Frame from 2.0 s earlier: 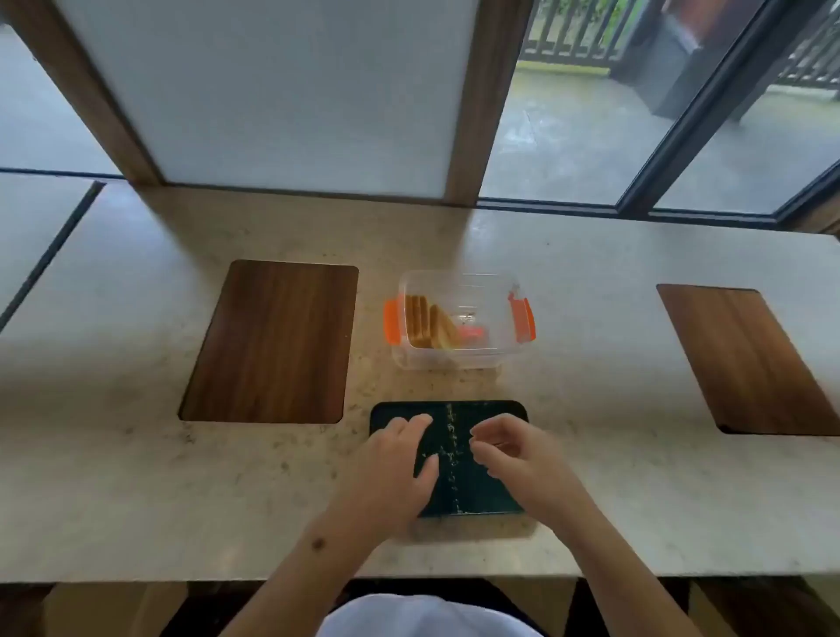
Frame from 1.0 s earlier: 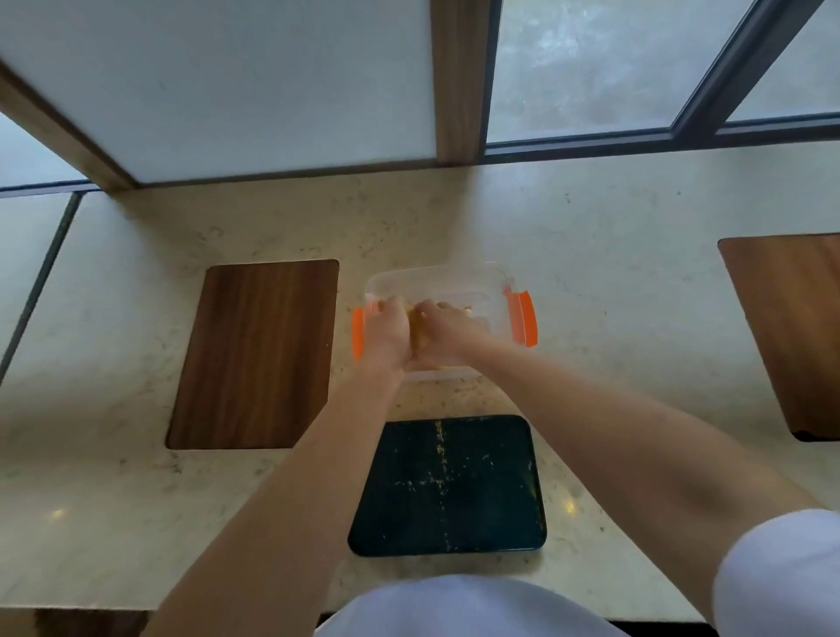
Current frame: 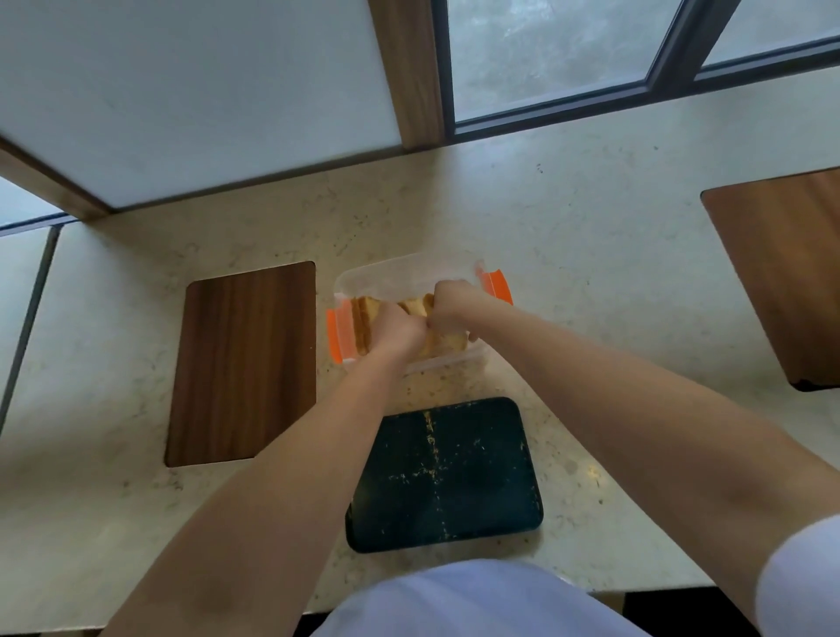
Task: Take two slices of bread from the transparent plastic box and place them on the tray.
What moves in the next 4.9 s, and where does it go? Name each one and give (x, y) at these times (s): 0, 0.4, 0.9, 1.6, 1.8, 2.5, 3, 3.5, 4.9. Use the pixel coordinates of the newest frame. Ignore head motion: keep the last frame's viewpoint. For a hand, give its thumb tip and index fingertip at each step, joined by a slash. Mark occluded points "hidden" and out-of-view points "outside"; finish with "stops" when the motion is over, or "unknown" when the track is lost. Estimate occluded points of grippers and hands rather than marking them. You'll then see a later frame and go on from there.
browned end slice of bread: (444, 335) (441, 332) (432, 308) (432, 486) (394, 476) (384, 478) (379, 478) (377, 452) (377, 447)
pale slice of bread: (412, 311) (409, 310) (380, 301) (337, 501) (320, 484) (307, 480) (286, 503) (306, 496) (308, 500)
left hand: (412, 317)/(414, 319) (410, 320)/(413, 322) (382, 301)/(381, 295) (336, 504)/(314, 484) (317, 488)/(297, 476) (304, 483)/(289, 470) (293, 499)/(271, 502) (303, 493)/(293, 483) (306, 500)/(296, 483)
right hand: (440, 318)/(443, 315) (439, 324)/(441, 319) (435, 299)/(433, 298) (448, 482)/(440, 474) (415, 471)/(409, 460) (385, 482)/(385, 439) (352, 449)/(361, 451) (400, 480)/(421, 438) (395, 476)/(411, 413)

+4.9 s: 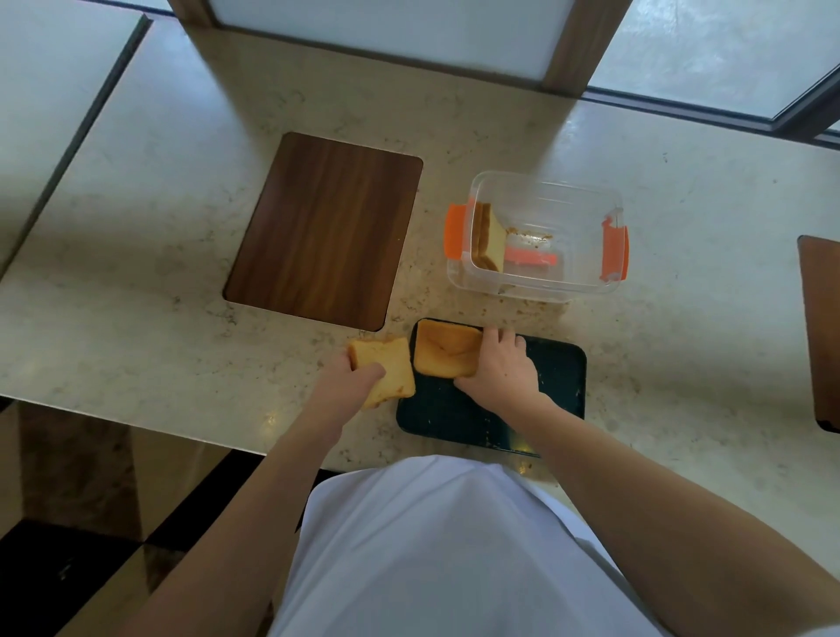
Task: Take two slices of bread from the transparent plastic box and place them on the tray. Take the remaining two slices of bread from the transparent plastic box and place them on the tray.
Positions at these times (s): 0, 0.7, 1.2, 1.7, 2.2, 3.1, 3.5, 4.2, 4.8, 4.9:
browned end slice of bread: (448, 349) (449, 351) (449, 351) (449, 351) (449, 351) (450, 351) (452, 351) (471, 346) stops
pale slice of bread: (385, 369) (404, 389) (445, 405) (438, 406) (440, 408) (445, 414) stops
pale slice of bread: (492, 239) (492, 239) (492, 239) (492, 239) (492, 239) (492, 239) (492, 239) (492, 239) (505, 266) (505, 268)
left hand: (382, 368)/(367, 353) (402, 389)/(381, 372) (430, 397)/(408, 375) (421, 393)/(416, 398) (419, 395)/(409, 408) (438, 384)/(434, 375) (450, 383)/(447, 363) (517, 194)/(515, 204) (522, 203)/(509, 214) (515, 211)/(508, 227)
right hand: (458, 380)/(488, 331) (472, 383)/(474, 384) (470, 410)/(473, 404) (466, 414)/(469, 408) (469, 413)/(470, 405) (468, 384)/(478, 360) (473, 377)/(486, 354) (505, 219)/(522, 233) (502, 222)/(509, 226) (503, 227)/(509, 227)

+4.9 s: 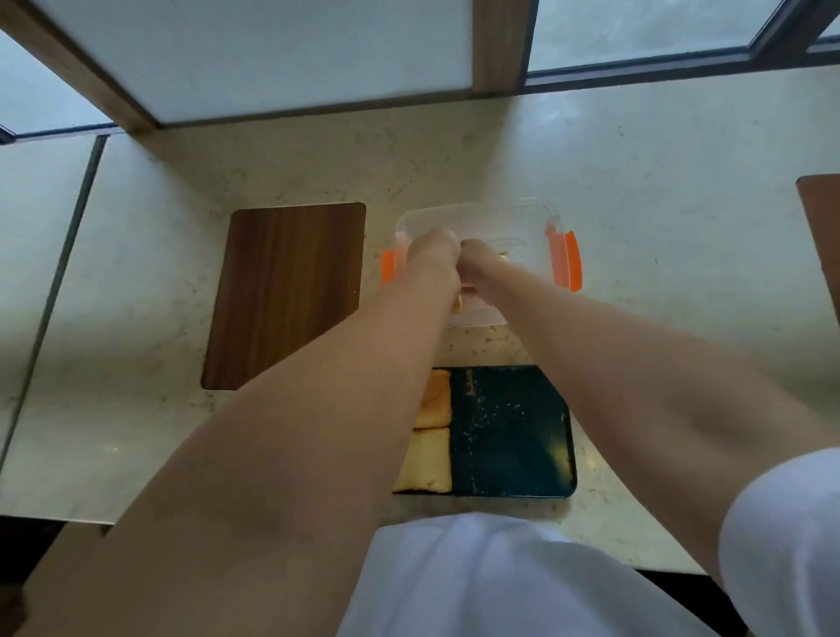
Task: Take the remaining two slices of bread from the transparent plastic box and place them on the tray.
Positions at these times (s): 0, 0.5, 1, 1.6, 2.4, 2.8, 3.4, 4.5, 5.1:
pale slice of bread: (457, 301) (478, 244) (518, 357) (521, 400) (519, 399) (519, 397) (525, 401) stops
pale slice of bread: hidden (470, 238) (465, 372) (409, 462) (427, 463) (429, 467) (455, 478) (535, 493) (536, 499)
left hand: (440, 251)/(444, 264) (469, 203)/(477, 222) (476, 354)/(477, 336) (402, 441)/(410, 429) (419, 437)/(427, 423) (419, 440)/(422, 420) (445, 437)/(452, 426) (506, 452)/(469, 422) (492, 451)/(489, 427)
right hand: (440, 263)/(444, 264) (468, 218)/(468, 228) (521, 361)/(521, 346) (537, 403)/(552, 394) (521, 445)/(509, 387) (531, 425)/(520, 386) (495, 441)/(505, 406) (556, 458)/(557, 442) (561, 461)/(561, 446)

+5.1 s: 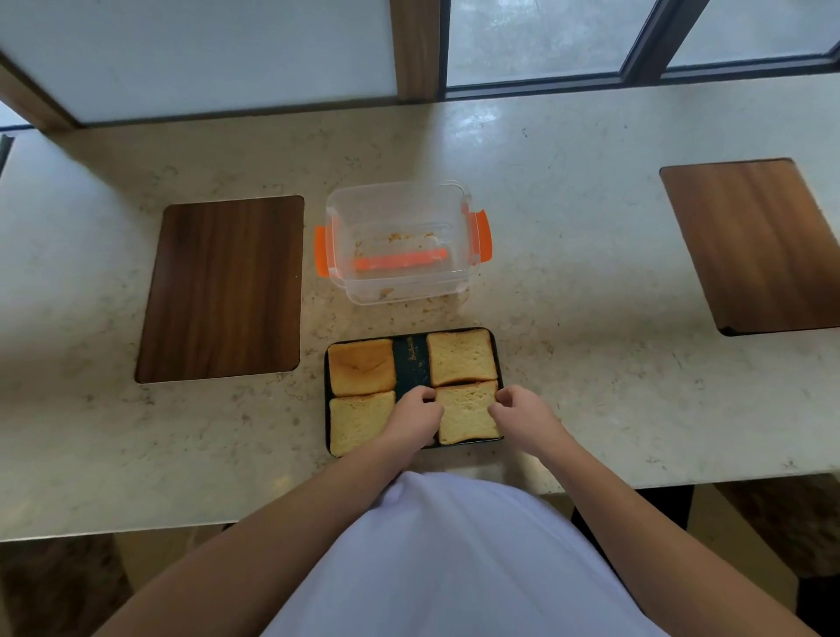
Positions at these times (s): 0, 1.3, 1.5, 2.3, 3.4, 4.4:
browned end slice of bread: (362, 368) (357, 368) (360, 367) (380, 367) (370, 367) (368, 365)
pale slice of bread: (467, 412) (449, 414) (449, 414) (449, 414) (449, 414) (467, 414)
left hand: (434, 404)/(432, 388) (341, 393)/(336, 395) (338, 389)/(341, 382) (352, 389)/(359, 373) (339, 380)/(341, 362) (430, 385)/(434, 364)
right hand: (495, 404)/(495, 395) (388, 387)/(397, 374) (388, 388)/(397, 375) (408, 391)/(419, 368) (412, 377)/(422, 362) (480, 374)/(495, 368)

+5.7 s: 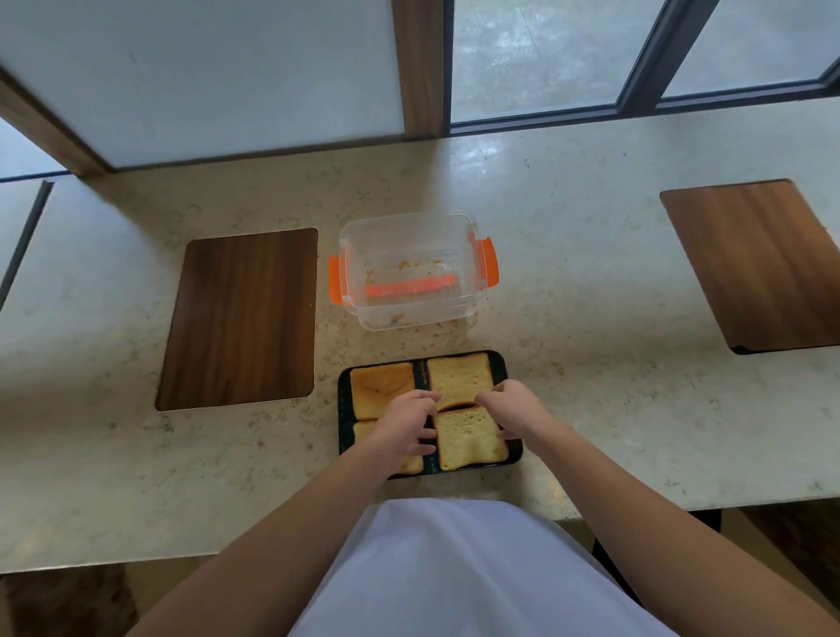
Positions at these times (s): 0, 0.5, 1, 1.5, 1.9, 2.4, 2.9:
left hand: (428, 410)/(440, 396) (430, 403)/(432, 383) (435, 404)/(435, 388) (445, 403)/(445, 389) (442, 402)/(443, 389) (407, 411)/(408, 394) (448, 485)/(438, 445)
right hand: (478, 395)/(485, 400) (473, 394)/(482, 395) (473, 396)/(484, 391) (484, 395)/(491, 391) (485, 396)/(494, 387) (453, 400)/(467, 374) (484, 479)/(486, 447)

